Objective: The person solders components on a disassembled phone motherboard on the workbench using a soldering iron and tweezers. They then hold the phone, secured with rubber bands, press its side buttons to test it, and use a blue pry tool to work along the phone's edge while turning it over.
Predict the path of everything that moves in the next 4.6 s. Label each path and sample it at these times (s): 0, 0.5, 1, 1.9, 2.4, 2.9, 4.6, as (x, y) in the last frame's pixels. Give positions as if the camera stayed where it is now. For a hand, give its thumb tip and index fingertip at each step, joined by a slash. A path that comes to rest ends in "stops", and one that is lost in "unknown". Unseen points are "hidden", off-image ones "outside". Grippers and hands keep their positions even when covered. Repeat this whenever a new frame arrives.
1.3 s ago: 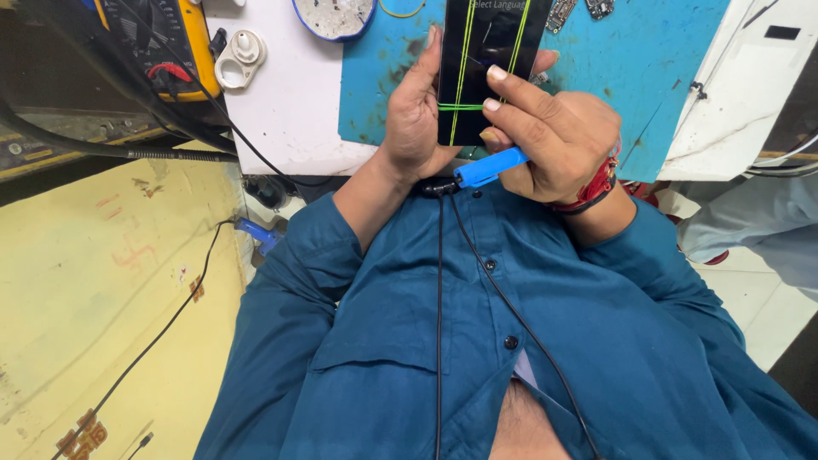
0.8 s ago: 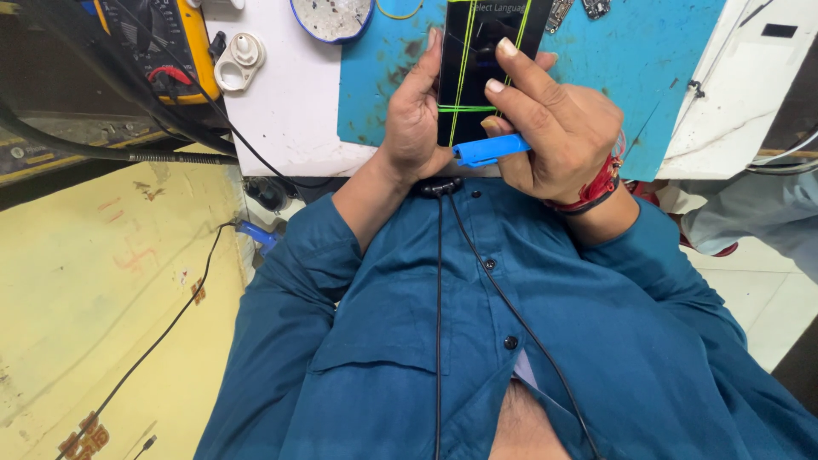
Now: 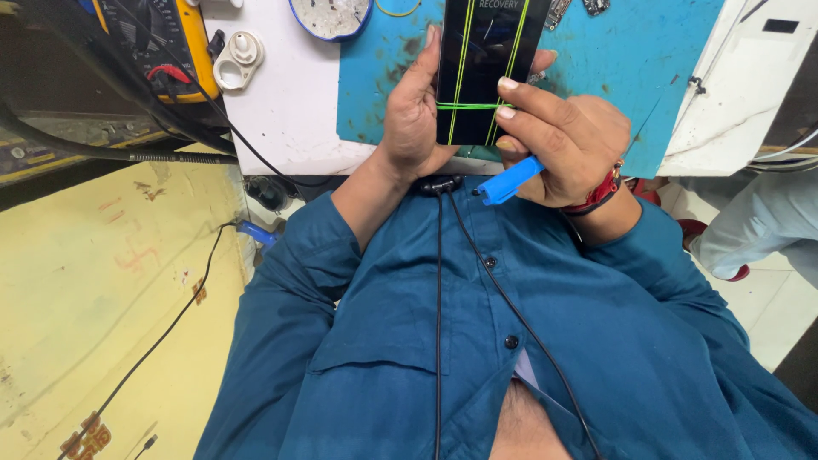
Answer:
black smartphone with rubber bands: (486, 61) (484, 59) (447, 79) (393, 46) (448, 43) (429, 30) (517, 68)
blue utility knife: (511, 179) (518, 185) (654, 48) (657, 16) outside outside hidden
green circuit board: hidden hidden (509, 59) (512, 53) (595, 2) stops
green rubber band: (470, 106) (468, 104) (440, 131) (403, 88) hidden hidden outside
left hand: (428, 30)/(513, 32) (426, 24)/(517, 24) (413, 40)/(462, 94) (371, 63)/(435, 2) (429, 60)/(492, 15) (419, 59)/(479, 19) (505, 141)/(477, 29)
right hand: (496, 135)/(505, 112) (500, 137)/(508, 119) (609, 60)/(601, 41) (522, 79)/(536, 40) (426, 169)/(471, 84) (437, 176)/(490, 163) outside

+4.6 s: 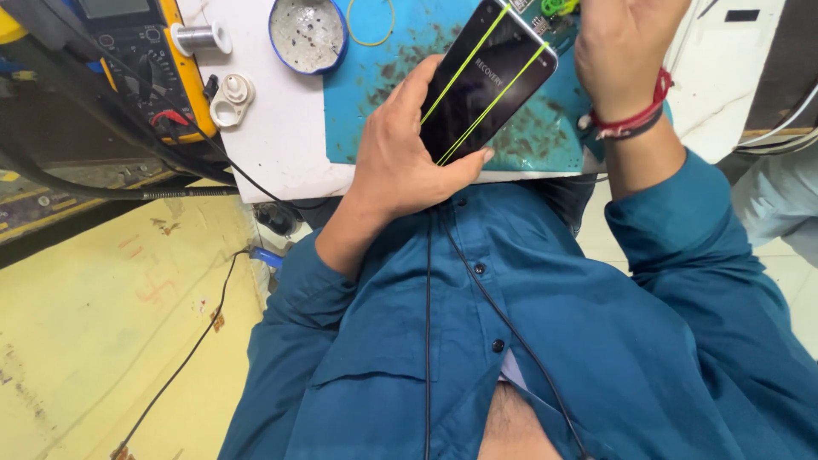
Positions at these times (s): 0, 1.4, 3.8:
black smartphone with rubber bands: (486, 83) (498, 73) (562, 40)
left hand: (483, 152)/(443, 52) (499, 137)/(456, 41) (549, 50)/(490, 38)
right hand: outside outside/(578, 42) outside

